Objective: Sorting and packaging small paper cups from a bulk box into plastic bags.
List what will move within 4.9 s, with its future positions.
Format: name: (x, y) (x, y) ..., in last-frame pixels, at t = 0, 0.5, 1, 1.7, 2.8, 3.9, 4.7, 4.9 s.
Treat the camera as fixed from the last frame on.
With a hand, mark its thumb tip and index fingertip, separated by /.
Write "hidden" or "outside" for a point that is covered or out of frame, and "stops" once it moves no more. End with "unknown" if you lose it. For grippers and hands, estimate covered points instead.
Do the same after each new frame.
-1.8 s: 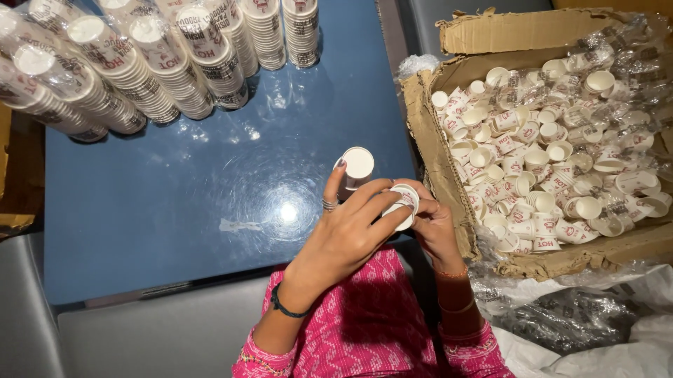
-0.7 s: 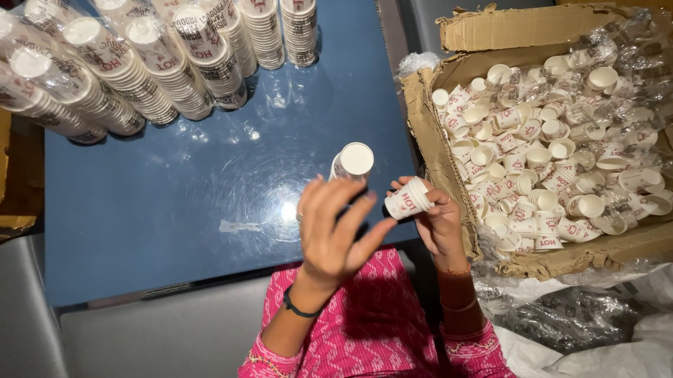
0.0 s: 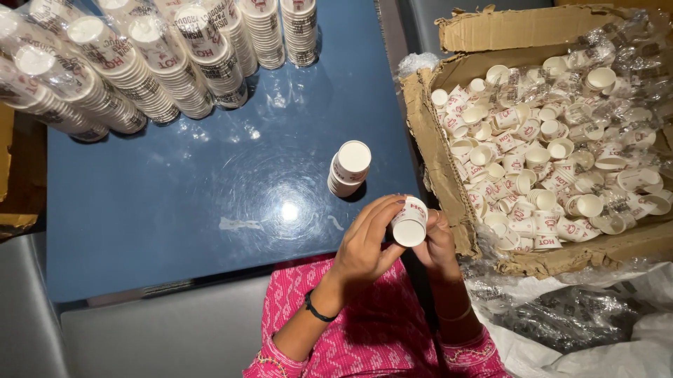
clear plastic bag: hidden hidden hidden hidden hidden (465, 209) (330, 284) (322, 246)
few nested paper cups: (410, 218) (411, 214) (404, 209) (437, 209) hidden hidden hidden hidden
white paper cup: (410, 224) (400, 224) (354, 161) (354, 161) hidden hidden hidden hidden
white paper cup: hidden hidden (402, 213) (378, 204) (361, 159) stops
left hand: (409, 238)/(398, 203) (409, 235)/(387, 210) (380, 197)/(322, 161) (387, 220)/(361, 199) (371, 186)/(345, 151) (417, 244)/(439, 247) (363, 250)/(364, 245) (355, 231)/(356, 213)
right hand: (433, 219)/(415, 216) (429, 213)/(414, 208) (424, 215)/(415, 206) (463, 209)/(454, 206) (482, 128)/(492, 107) (502, 248)/(517, 260) (395, 243)/(394, 231) (403, 207)/(404, 201)

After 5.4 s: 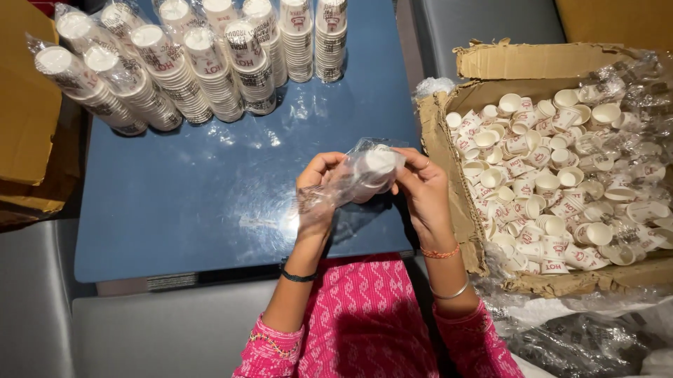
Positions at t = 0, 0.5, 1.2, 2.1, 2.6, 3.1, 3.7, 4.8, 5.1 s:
tall stack of paper cups: (372, 173) (372, 173) (369, 183) (361, 177) (343, 159) (359, 163) (353, 165) (314, 115) (294, 68)
clear plastic bag: (347, 181) (368, 158) (370, 171) (361, 178) (343, 160) (359, 163) (351, 164) (314, 113) (294, 67)
left hand: (346, 169)/(347, 160) (339, 183)/(337, 174) (354, 204)/(347, 173) (382, 232)/(376, 230) (362, 204)/(347, 182) (356, 203)/(348, 201) (353, 203)/(343, 205) (332, 138)/(299, 110) (306, 107)/(278, 95)
right hand: (393, 166)/(389, 154) (387, 187)/(386, 175) (364, 204)/(385, 170) (390, 207)/(403, 201) (381, 200)/(377, 194) (375, 209)/(383, 204) (363, 208)/(377, 197) (363, 207)/(367, 186) (365, 205)/(363, 193)

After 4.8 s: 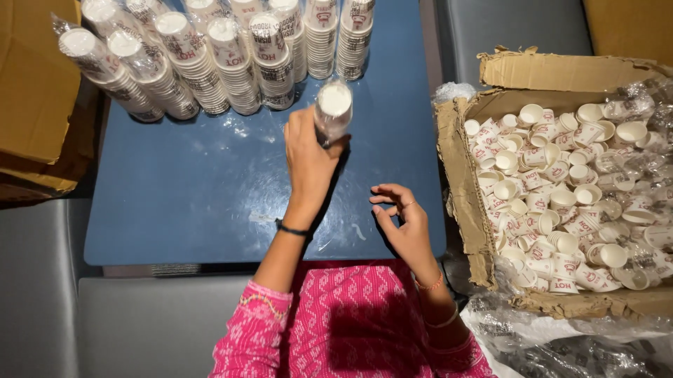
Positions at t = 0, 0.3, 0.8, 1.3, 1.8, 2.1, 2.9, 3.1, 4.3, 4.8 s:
tall stack of paper cups: (332, 113) (315, 64) (325, 65) stops
clear plastic bag: (332, 111) (315, 63) (325, 65) stops
left hand: (349, 137)/(318, 108) (324, 104)/(298, 91) (324, 108)/(317, 97) (419, 256)/(405, 190) (421, 244)/(407, 191) (421, 240)/(407, 190) (413, 238)/(400, 193) (413, 235)/(400, 190) (413, 229)/(403, 185) (416, 226)/(407, 184)
right hand: (376, 208)/(381, 187) (378, 207)/(377, 194) (375, 207)/(373, 200) (396, 259)/(390, 233) (535, 186)/(539, 157) (529, 121)/(521, 117) (464, 160)/(471, 161) (492, 172)/(480, 169) (488, 192)/(493, 187) (544, 259)/(528, 241)

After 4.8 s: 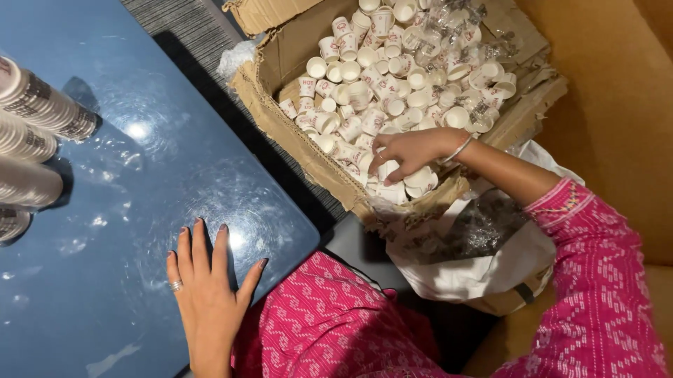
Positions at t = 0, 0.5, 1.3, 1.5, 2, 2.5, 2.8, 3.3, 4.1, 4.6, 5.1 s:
short stack of paper cups: hidden hidden (391, 156) (340, 187) (233, 255) (218, 253) (215, 251) (222, 248) (228, 246) (220, 241) (220, 241)
white paper cup: hidden hidden hidden hidden hidden hidden hidden hidden (307, 179) (222, 243) (213, 240)
left hand: (261, 260)/(221, 229) (263, 260)/(222, 230) (264, 262)/(225, 234) (268, 273)/(229, 240) (231, 282)/(201, 258) (209, 278)/(182, 261) (216, 276)/(182, 262) (240, 259)/(203, 242) (237, 261)/(203, 243) (226, 270)/(173, 247) (233, 266)/(186, 244)
right hand: (390, 185)/(372, 176) (395, 174)/(391, 141) (378, 156)/(381, 145) (361, 173)/(353, 179) (258, 246)/(245, 263) (248, 251)/(237, 252) (245, 253)/(242, 246) (376, 183)/(375, 159) (307, 193)/(298, 166) (213, 277)/(205, 246) (281, 221)/(271, 211)

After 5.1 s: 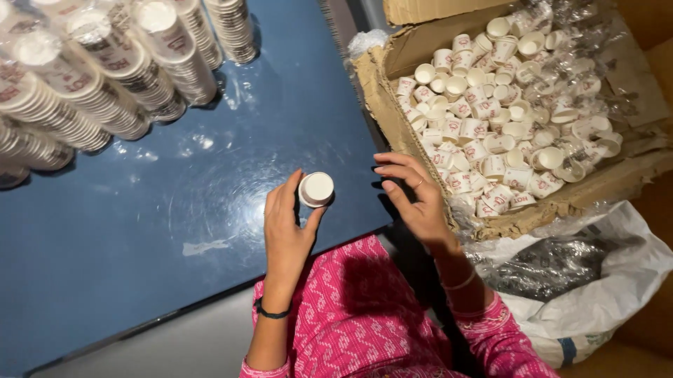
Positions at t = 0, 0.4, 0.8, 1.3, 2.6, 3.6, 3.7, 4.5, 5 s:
bunch of paper cups: hidden hidden hidden (436, 133) (496, 119) (379, 170) (380, 166) (374, 162) (373, 163)
white paper cup: hidden hidden hidden hidden (474, 152) (358, 215) (349, 217) (308, 179) hidden
white paper cup: hidden hidden hidden hidden (504, 137) (392, 189) (393, 186) (376, 193) (313, 187)
white paper cup: hidden hidden hidden hidden (517, 97) (391, 149) (391, 147) (387, 155) (387, 156)
white paper cup: hidden hidden hidden hidden (478, 95) (358, 149) stops
left hand: (324, 208)/(298, 173) (333, 205)/(295, 162) (338, 204)/(291, 157) (336, 205)/(292, 161) (386, 230)/(378, 214) (369, 221)/(347, 201) (362, 221)/(337, 206) (375, 205)/(393, 180) (333, 196)/(294, 178)
right hand: (387, 182)/(380, 171) (467, 154)/(457, 113) (447, 145)/(427, 110) (446, 154)/(421, 136) (529, 110)/(501, 90) (401, 160)/(376, 132) (405, 157)/(379, 129) (394, 161)/(377, 133) (372, 177)/(379, 132)

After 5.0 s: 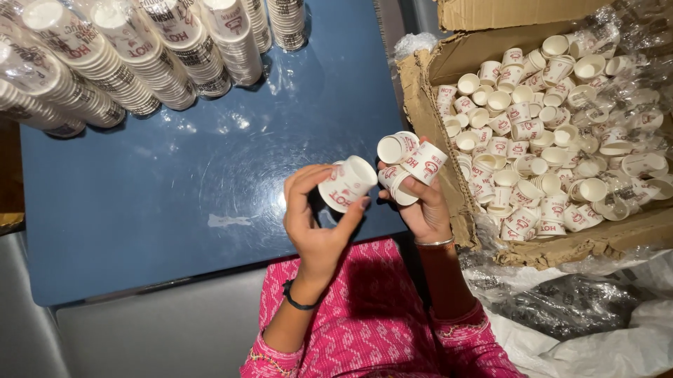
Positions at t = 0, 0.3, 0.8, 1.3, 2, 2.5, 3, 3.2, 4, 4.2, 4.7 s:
bunch of paper cups: (409, 168) (408, 168) (409, 168) (400, 166) (397, 172) (399, 171) (397, 174) (395, 175) (400, 167) (398, 170) (406, 194)
white paper cup: (347, 184) (323, 172) (341, 169) (338, 178) hidden hidden hidden hidden hidden hidden hidden
white paper cup: (425, 163) (424, 163) (426, 163) (413, 177) (348, 171) (342, 176) hidden hidden hidden hidden hidden
white paper cup: (393, 149) (392, 150) (393, 150) (385, 150) (389, 154) (391, 153) (388, 156) (385, 157) (344, 167) (349, 172) hidden
white paper cup: hidden hidden hidden hidden hidden hidden hidden hidden (393, 146) (390, 149) (374, 158)
left hand: (365, 196)/(330, 172) (335, 185)/(303, 164) (353, 184)/(317, 148) (427, 202)/(400, 161) (361, 186)/(331, 157) (357, 187)/(334, 160) (384, 182)/(372, 149) (385, 174)/(382, 148) (357, 181)/(354, 155) (372, 191)/(356, 146) (384, 179)/(381, 137)
right hand: (406, 182)/(420, 137) (405, 183)/(418, 137) (407, 184)/(420, 137) (387, 194)/(407, 149) (405, 191)/(415, 143) (408, 188)/(416, 142) (403, 192)/(410, 150) (408, 196)/(406, 155) (416, 184)/(412, 150) (415, 187)/(411, 153) (422, 195)/(416, 169)

